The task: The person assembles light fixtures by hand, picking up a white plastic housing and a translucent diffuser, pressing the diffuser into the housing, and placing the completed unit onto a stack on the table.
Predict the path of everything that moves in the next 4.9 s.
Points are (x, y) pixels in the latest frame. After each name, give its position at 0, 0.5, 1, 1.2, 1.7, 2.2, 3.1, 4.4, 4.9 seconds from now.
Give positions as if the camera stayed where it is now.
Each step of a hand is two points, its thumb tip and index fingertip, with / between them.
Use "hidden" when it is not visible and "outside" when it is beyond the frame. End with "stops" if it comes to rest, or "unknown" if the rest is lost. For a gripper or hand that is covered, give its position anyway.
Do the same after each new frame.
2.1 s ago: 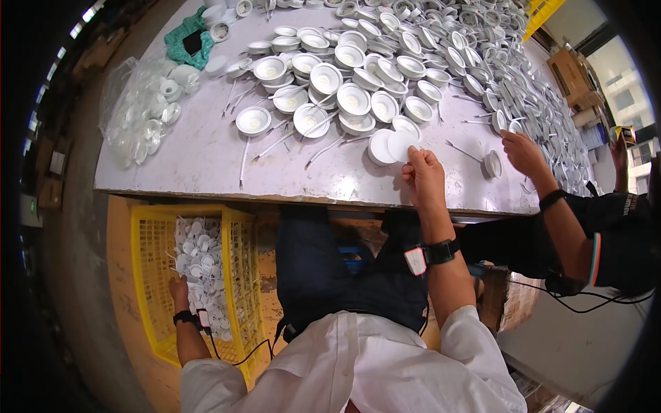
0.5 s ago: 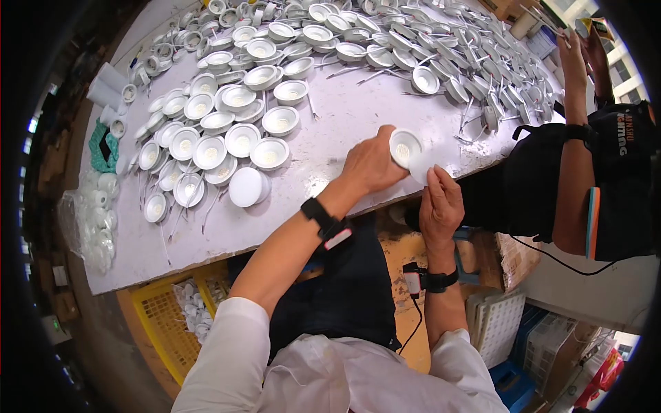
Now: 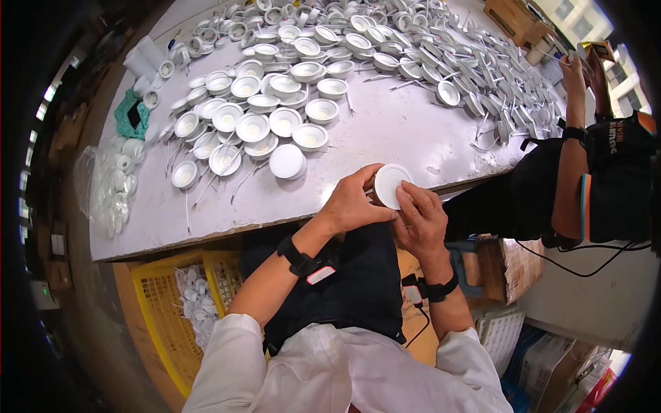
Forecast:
white light housing with wire: (391, 186) (342, 206) (210, 262) (190, 291) hidden hidden hidden hidden hidden
translucent diffuser disc: (393, 186) (351, 201) (215, 261) (191, 291) hidden hidden hidden hidden hidden
white light housing with wire: hidden hidden hidden hidden hidden hidden (430, 123) (358, 204) (312, 219)
translucent diffuser disc: (286, 160) (286, 160) (286, 160) (286, 160) (288, 162) (314, 189) (408, 181) (360, 202) (318, 217)
left hand: (395, 214)/(388, 171) (351, 205)/(348, 183) (212, 256)/(211, 247) (184, 289)/(185, 288) (197, 314)/(195, 314) (285, 218)/(289, 214) (398, 176)/(391, 178) (362, 215)/(353, 184) (317, 221)/(315, 198)
right hand: (402, 210)/(400, 189) (368, 221)/(355, 208) (309, 179)/(319, 163) (289, 162)/(307, 165) (301, 157)/(306, 168) (330, 187)/(323, 188) (420, 179)/(413, 182) (372, 200)/(378, 193) (327, 213)/(340, 213)

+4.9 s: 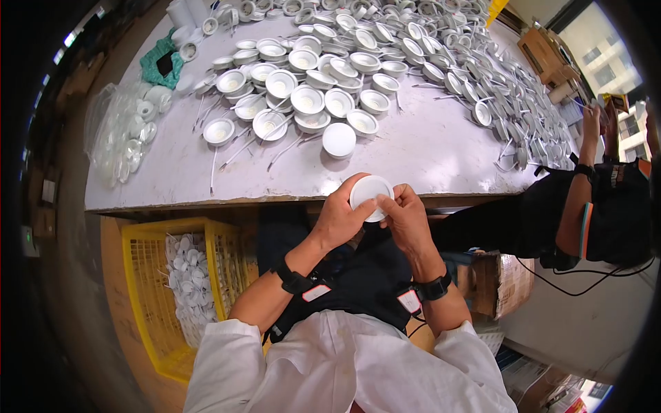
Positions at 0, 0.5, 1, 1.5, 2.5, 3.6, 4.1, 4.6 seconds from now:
white light housing with wire: (371, 197) (340, 195) (302, 201) hidden hidden hidden hidden hidden
translucent diffuser disc: (371, 197) (339, 195) (302, 201) hidden hidden hidden hidden hidden
white light housing with wire: hidden hidden hidden hidden (443, 128) (453, 127) (459, 179) (413, 195)
translucent diffuser disc: (339, 138) (339, 138) (339, 138) (344, 139) (384, 194) (474, 181) (444, 187) (409, 195)
left hand: (374, 200)/(371, 179) (338, 189)/(339, 174) (297, 199)/(296, 183) (176, 284)/(168, 279) (378, 185)/(381, 194) (450, 143)/(443, 114) (448, 201)/(447, 159) (410, 215)/(412, 167)
right hand: (381, 195)/(390, 197) (353, 192)/(364, 192) (351, 175)/(359, 174) (352, 138)/(359, 151) (399, 190)/(392, 197) (480, 192)/(481, 180) (454, 192)/(454, 181) (414, 196)/(416, 184)

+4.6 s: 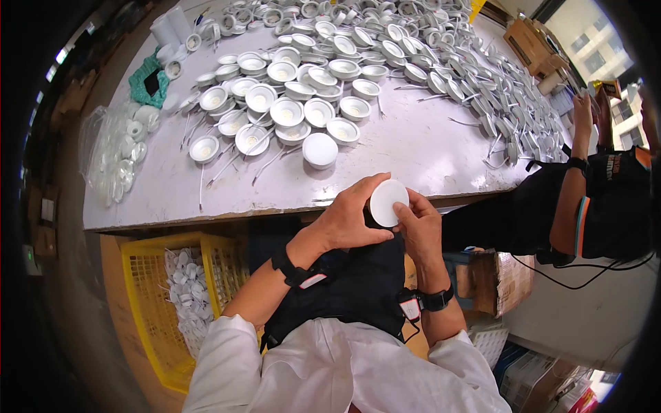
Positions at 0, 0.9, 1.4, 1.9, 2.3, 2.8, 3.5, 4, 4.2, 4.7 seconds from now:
white light housing with wire: (388, 203) (209, 250) hidden hidden hidden hidden hidden hidden hidden hidden
translucent diffuser disc: (389, 202) (213, 250) hidden hidden hidden hidden hidden hidden hidden hidden
white light housing with wire: hidden hidden hidden hidden (440, 132) (440, 132) (440, 132) (449, 178) (429, 188) (381, 206)
translucent diffuser disc: (319, 149) (319, 149) (323, 150) (342, 148) (363, 185) (399, 192) (457, 175) (450, 181) (431, 187) (380, 205)
left hand: (391, 222)/(389, 174) (203, 247)/(206, 235) (179, 282)/(177, 281) (295, 217)/(299, 211) (354, 182)/(359, 188) (391, 191)/(391, 200) (437, 140)/(431, 115) (451, 193)/(442, 157) (437, 207)/(428, 166) (376, 205)/(375, 186)
right hand: (395, 203)/(398, 190) (333, 152)/(342, 158) (337, 150)/(341, 160) (355, 148)/(355, 154) (374, 181)/(369, 178) (409, 185)/(399, 185) (464, 178)/(458, 174) (460, 179)/(457, 174) (439, 186)/(440, 178) (387, 201)/(391, 193)

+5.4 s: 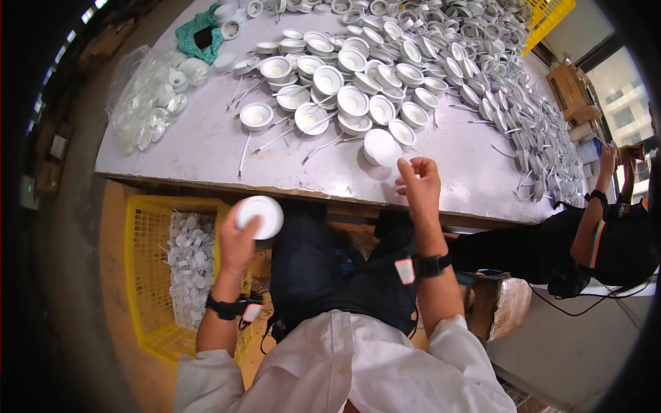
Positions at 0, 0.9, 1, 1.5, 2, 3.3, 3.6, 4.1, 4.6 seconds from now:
white light housing with wire: hidden hidden hidden hidden (494, 170) (439, 215) (415, 215) (360, 205) (349, 202)
translucent diffuser disc: (386, 151) (404, 172) (403, 180) (435, 199) (491, 209) (437, 213) (414, 213) (361, 205) (352, 202)
left hand: (257, 219)/(251, 203) (300, 232)/(302, 228) (355, 215)/(354, 209) (427, 201)/(430, 197) (480, 188)/(488, 159) (438, 221)/(434, 193) (413, 214)/(409, 192) (358, 205)/(355, 185) (350, 204)/(345, 183)
right hand: (397, 163)/(405, 166) (416, 177)/(409, 178) (415, 186)/(408, 186) (450, 202)/(440, 202) (494, 211)/(488, 209) (444, 215)/(446, 203) (421, 214)/(428, 214) (369, 204)/(378, 206) (362, 199)/(372, 200)

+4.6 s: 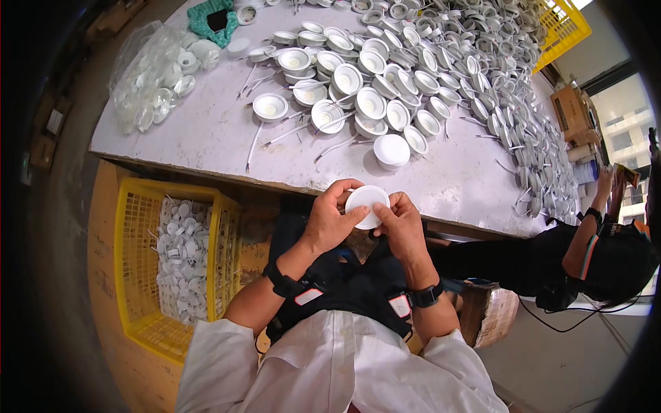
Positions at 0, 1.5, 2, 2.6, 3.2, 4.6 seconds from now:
white light housing with wire: hidden (494, 168) (494, 168) (494, 168) (493, 165) (327, 201)
translucent diffuser disc: (391, 149) (419, 177) (434, 221) (460, 222) (499, 211) (354, 203)
left hand: (366, 208)/(361, 186) (338, 225)/(341, 217) (432, 213)/(429, 220) (460, 218)/(454, 221) (486, 177)/(485, 151) (337, 221)/(319, 178)
right hand: (377, 204)/(386, 206) (428, 181)/(425, 181) (442, 215)/(436, 212) (466, 219)/(459, 216) (503, 214)/(497, 211) (359, 202)/(360, 207)

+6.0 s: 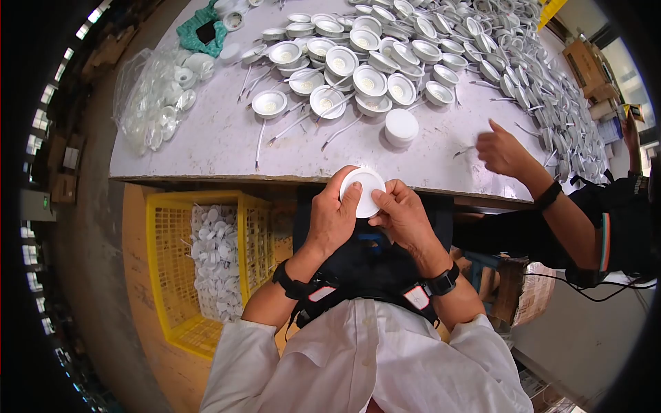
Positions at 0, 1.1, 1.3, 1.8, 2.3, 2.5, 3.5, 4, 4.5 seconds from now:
white light housing with wire: (362, 193) (240, 222) (216, 249) hidden hidden hidden hidden hidden hidden
translucent diffuser disc: (362, 193) (240, 222) (216, 249) hidden hidden hidden hidden hidden hidden
white light housing with wire: hidden (499, 140) (501, 144) (425, 158) (359, 168) (362, 176) (438, 183) (454, 184) (449, 193)
translucent diffuser disc: (402, 125) (402, 125) (402, 125) (402, 125) (400, 124) (404, 123) (468, 186) (468, 197) (442, 192)
left hand: (361, 184)/(356, 171) (236, 226)/(231, 214) (213, 251)/(210, 244) (315, 228)/(308, 202) (373, 196)/(355, 152) (374, 203)/(360, 160) (439, 211)/(429, 161) (454, 215)/(445, 158) (451, 198)/(446, 172)
right hand: (375, 189)/(380, 194) (477, 154)/(492, 150) (496, 143)/(516, 145) (420, 178)/(445, 145) (409, 128)/(425, 119) (414, 126)/(423, 125) (473, 194)/(472, 188) (473, 205)/(472, 193) (452, 196)/(451, 185)

